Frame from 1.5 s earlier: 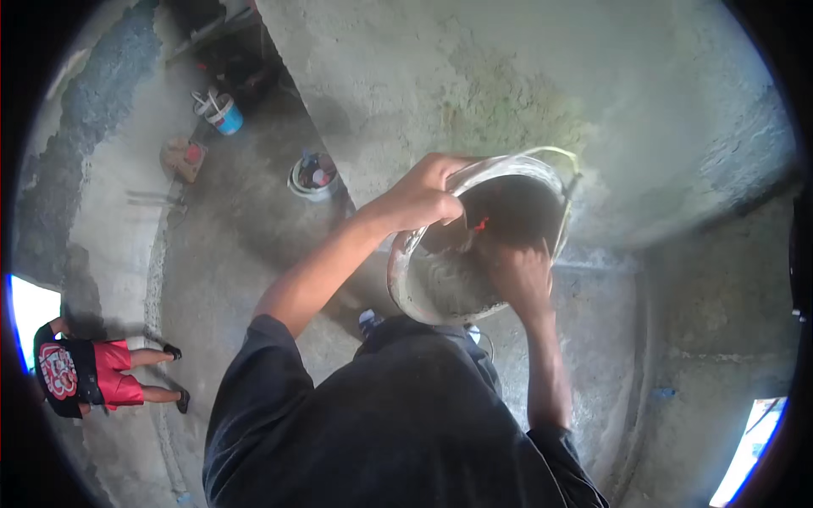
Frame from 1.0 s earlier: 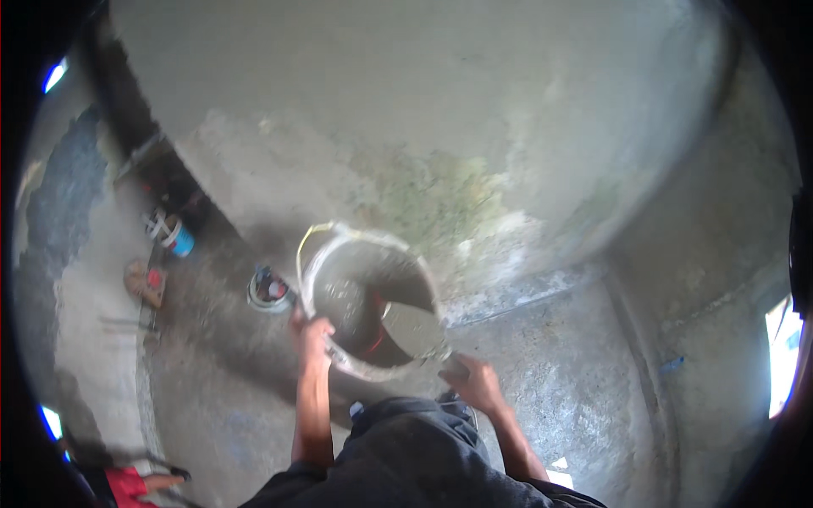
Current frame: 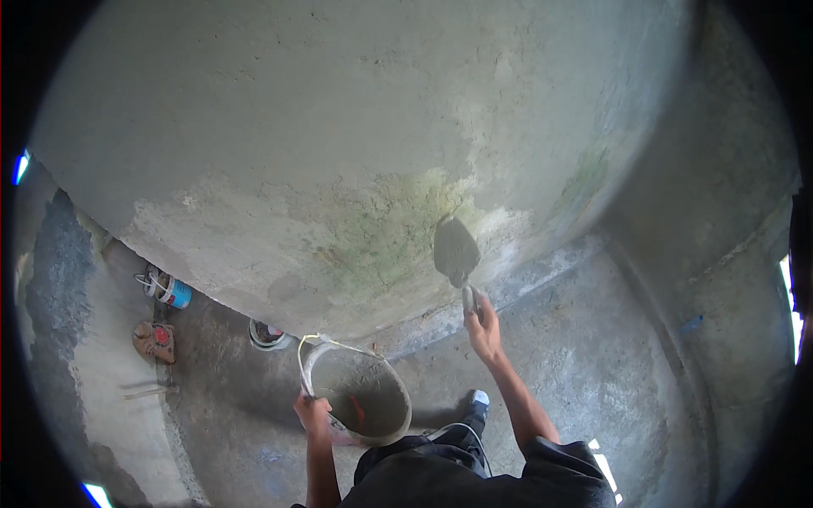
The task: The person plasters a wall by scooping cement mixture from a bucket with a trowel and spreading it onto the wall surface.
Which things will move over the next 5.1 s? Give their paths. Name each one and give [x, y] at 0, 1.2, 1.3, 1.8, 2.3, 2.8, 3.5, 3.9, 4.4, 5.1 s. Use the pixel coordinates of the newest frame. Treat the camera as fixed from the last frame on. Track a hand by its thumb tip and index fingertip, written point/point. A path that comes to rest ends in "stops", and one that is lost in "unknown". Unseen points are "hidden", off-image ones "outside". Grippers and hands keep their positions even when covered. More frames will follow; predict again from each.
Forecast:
cement-coated bucket with wire handle: [356, 394] [377, 384] [376, 386] [366, 389] [361, 397] [370, 397] [372, 403] [375, 401] [368, 408] [359, 413]
pointed plastering trowel: [459, 260] [443, 228] [443, 232] [375, 196] [441, 227] [397, 177] [443, 208] [410, 254] [374, 186] [335, 244]
left hand: [322, 406]/[321, 394] [341, 398]/[336, 386] [339, 398]/[333, 387] [328, 405]/[322, 390] [327, 411]/[316, 396] [335, 411]/[328, 400] [336, 418]/[327, 406] [337, 414]/[330, 402] [331, 422]/[324, 411] [324, 426]/[320, 414]
right hand: [470, 311]/[473, 289] [444, 265]/[458, 247] [443, 269]/[458, 251] [384, 246]/[402, 222] [441, 263]/[454, 244] [397, 234]/[411, 208] [447, 232]/[454, 225] [438, 265]/[440, 259] [384, 230]/[391, 221] [372, 262]/[371, 253]

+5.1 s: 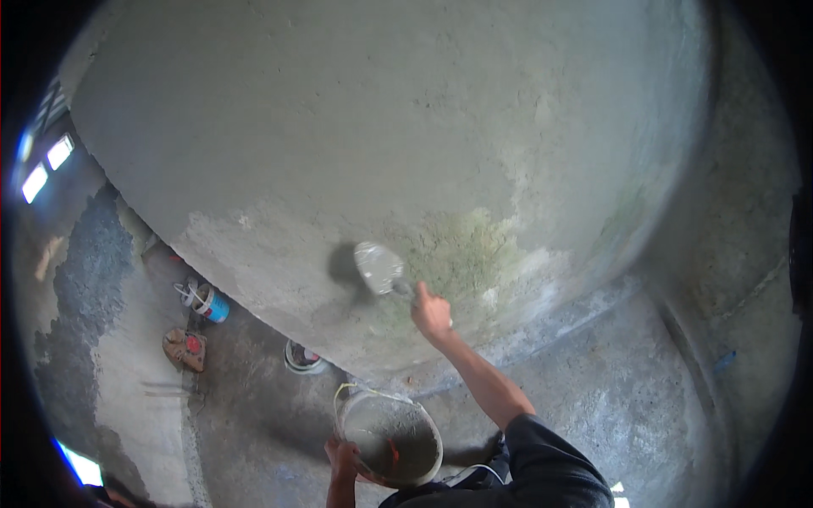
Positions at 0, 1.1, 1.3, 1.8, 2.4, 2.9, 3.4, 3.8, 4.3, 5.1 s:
cement-coated bucket with wire handle: [390, 438] [393, 436] [392, 436] [392, 436] [390, 437] [387, 431] [384, 432] [382, 420] [362, 425] [343, 434]
pointed plastering trowel: [385, 273] [450, 216] [473, 222] [415, 228] [509, 259] [408, 198] [477, 206] [487, 278] [493, 347] [454, 131]
left hand: [353, 447]/[351, 435] [356, 443]/[355, 430] [356, 443]/[354, 430] [354, 443]/[351, 433] [354, 445]/[351, 434] [349, 441]/[347, 429] [347, 438]/[344, 429] [349, 428]/[344, 421] [352, 421]/[350, 410] [309, 443]/[302, 431]
right hand: [420, 293]/[419, 284] [478, 254]/[480, 242] [491, 257]/[491, 244] [449, 256]/[448, 248] [515, 288]/[519, 279] [421, 244]/[428, 233] [502, 243]/[501, 235] [562, 463]/[565, 455] [521, 366]/[525, 368] [424, 181]/[429, 185]

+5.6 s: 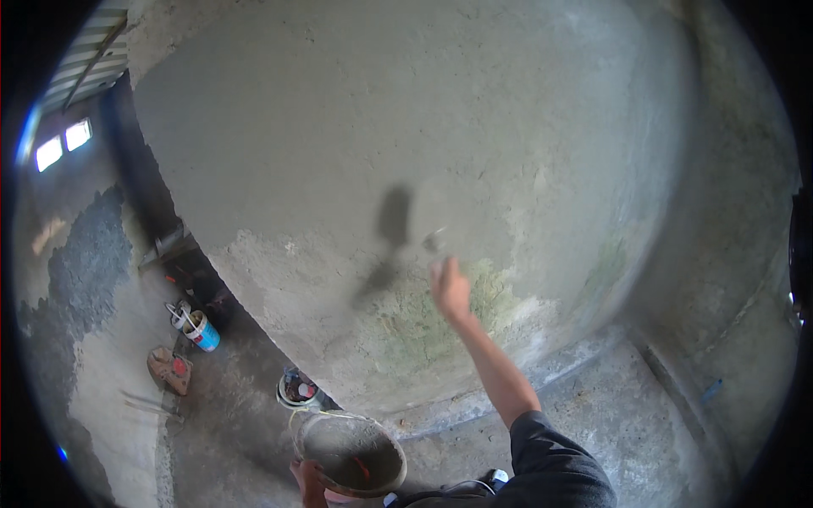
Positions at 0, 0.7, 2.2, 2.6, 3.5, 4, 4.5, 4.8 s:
cement-coated bucket with wire handle: [351, 456] [347, 458] [357, 458] [350, 448] [354, 451] [349, 453] [365, 452] [373, 446]
pointed plastering trowel: [432, 222] [399, 207] [350, 142] [428, 33] [380, 9] [275, 57] [372, 331] [549, 454]
left hand: [314, 463]/[306, 456] [309, 467]/[303, 458] [325, 467]/[320, 460] [314, 456]/[313, 454] [323, 463]/[312, 457] [318, 455]/[314, 455] [336, 457]/[333, 447] [346, 451]/[340, 441]
right hand: [434, 266]/[442, 264] [409, 250]/[422, 243] [376, 182]/[384, 165] [420, 65]/[434, 72] [383, 46]/[401, 42] [309, 91]/[329, 76] [389, 361]/[400, 349] [543, 466]/[543, 471]

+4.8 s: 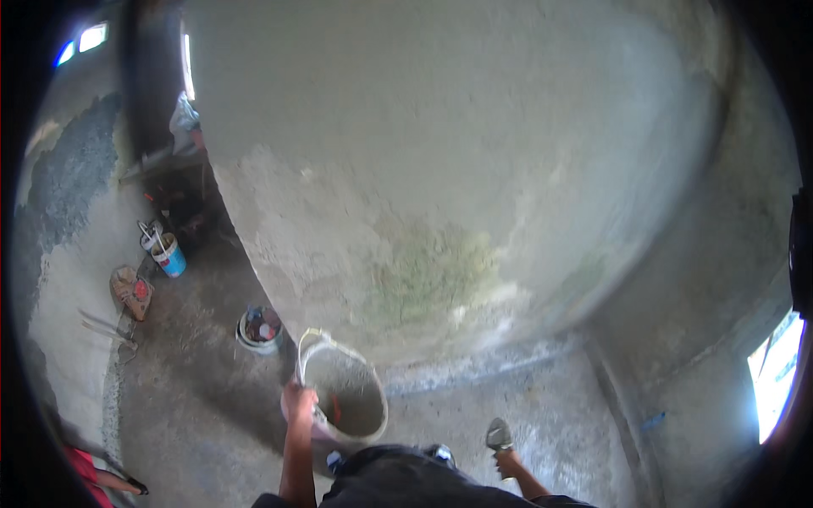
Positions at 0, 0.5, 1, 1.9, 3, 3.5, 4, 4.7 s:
cement-coated bucket with wire handle: [339, 395] [388, 363] [410, 395] [414, 411] stops
pointed plastering trowel: [499, 438] [488, 374] [471, 375] [423, 392] [434, 391] [431, 389] [425, 394] [414, 399]
left hand: [312, 396]/[307, 385] [344, 354]/[352, 334] [391, 370]/[409, 347] [401, 386]/[418, 374] [394, 382]/[415, 367] [376, 380]/[395, 365] stops
right hand: [491, 449]/[491, 454] [491, 413]/[501, 402] [483, 387]/[477, 373] [449, 392]/[452, 387] [447, 397]/[449, 390] [440, 412]/[440, 411] [421, 420]/[427, 405] [434, 422]/[428, 408]

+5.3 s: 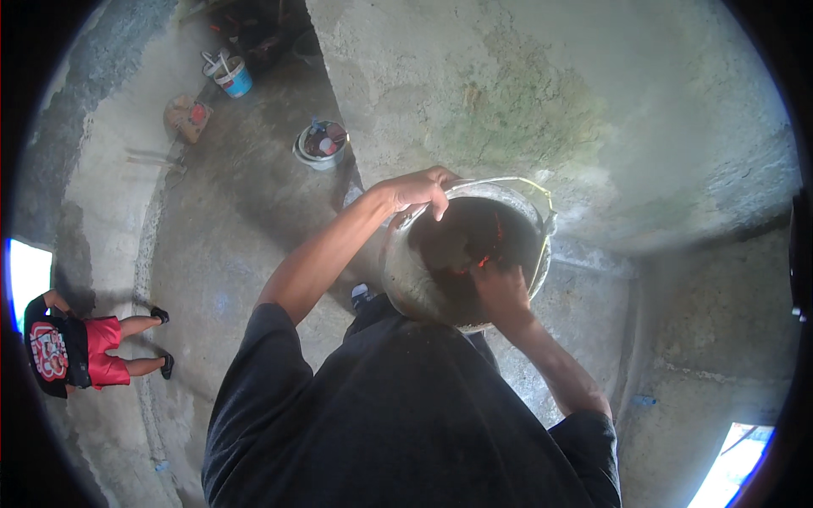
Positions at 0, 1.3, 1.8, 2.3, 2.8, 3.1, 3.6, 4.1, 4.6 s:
cement-coated bucket with wire handle: [465, 257] [464, 255] [460, 234] [445, 240] [450, 245] [448, 243] [452, 248] [456, 253] [457, 255]
pointed plastering trowel: [467, 254] [470, 255] [428, 268] [411, 286] [419, 281] [439, 253] [454, 243] [460, 241] [461, 241]
left hand: [440, 214]/[468, 204] [437, 212]/[466, 199] [409, 230]/[434, 196] [387, 257]/[400, 229] [395, 258]/[410, 230] [396, 236]/[415, 203] [434, 201]/[461, 195] [448, 200]/[472, 194] [451, 203]/[469, 196]
right hand: [487, 283]/[481, 258] [474, 298]/[476, 279] [441, 311]/[443, 298] [435, 319]/[440, 313] [440, 306]/[446, 299] [470, 288]/[473, 279] [464, 275]/[464, 257] [470, 275]/[469, 254] [465, 273]/[473, 267]

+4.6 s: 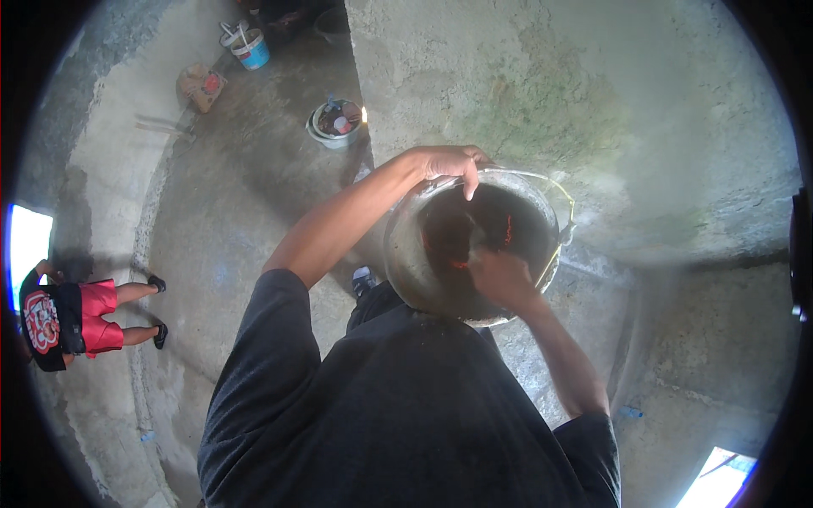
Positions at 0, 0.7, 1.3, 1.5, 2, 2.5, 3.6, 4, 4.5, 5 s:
cement-coated bucket with wire handle: [471, 248] [470, 250] [478, 249] [488, 257] [535, 278] [532, 263] [521, 265] [522, 263] [498, 207] [400, 195]
pointed plastering trowel: [475, 234] [469, 248] [474, 260] [491, 252] [524, 269] [546, 254] [506, 261] [491, 264] [517, 241] [604, 220]
left hand: [470, 195]/[489, 190] [473, 201]/[497, 196] [476, 206]/[501, 201] [494, 217]/[517, 213] [545, 240]/[560, 237] [550, 223]/[562, 222] [550, 231]/[564, 236] [549, 231]/[561, 234] [475, 164]/[490, 150] [368, 175]/[371, 157]
right hand: [476, 267]/[484, 261] [483, 281]/[482, 262] [497, 287]/[491, 265] [514, 278]/[505, 252] [542, 290]/[540, 273] [558, 289]/[560, 287] [506, 293]/[511, 294] [502, 284]/[494, 277] [540, 292]/[518, 283] [567, 238]/[565, 231]

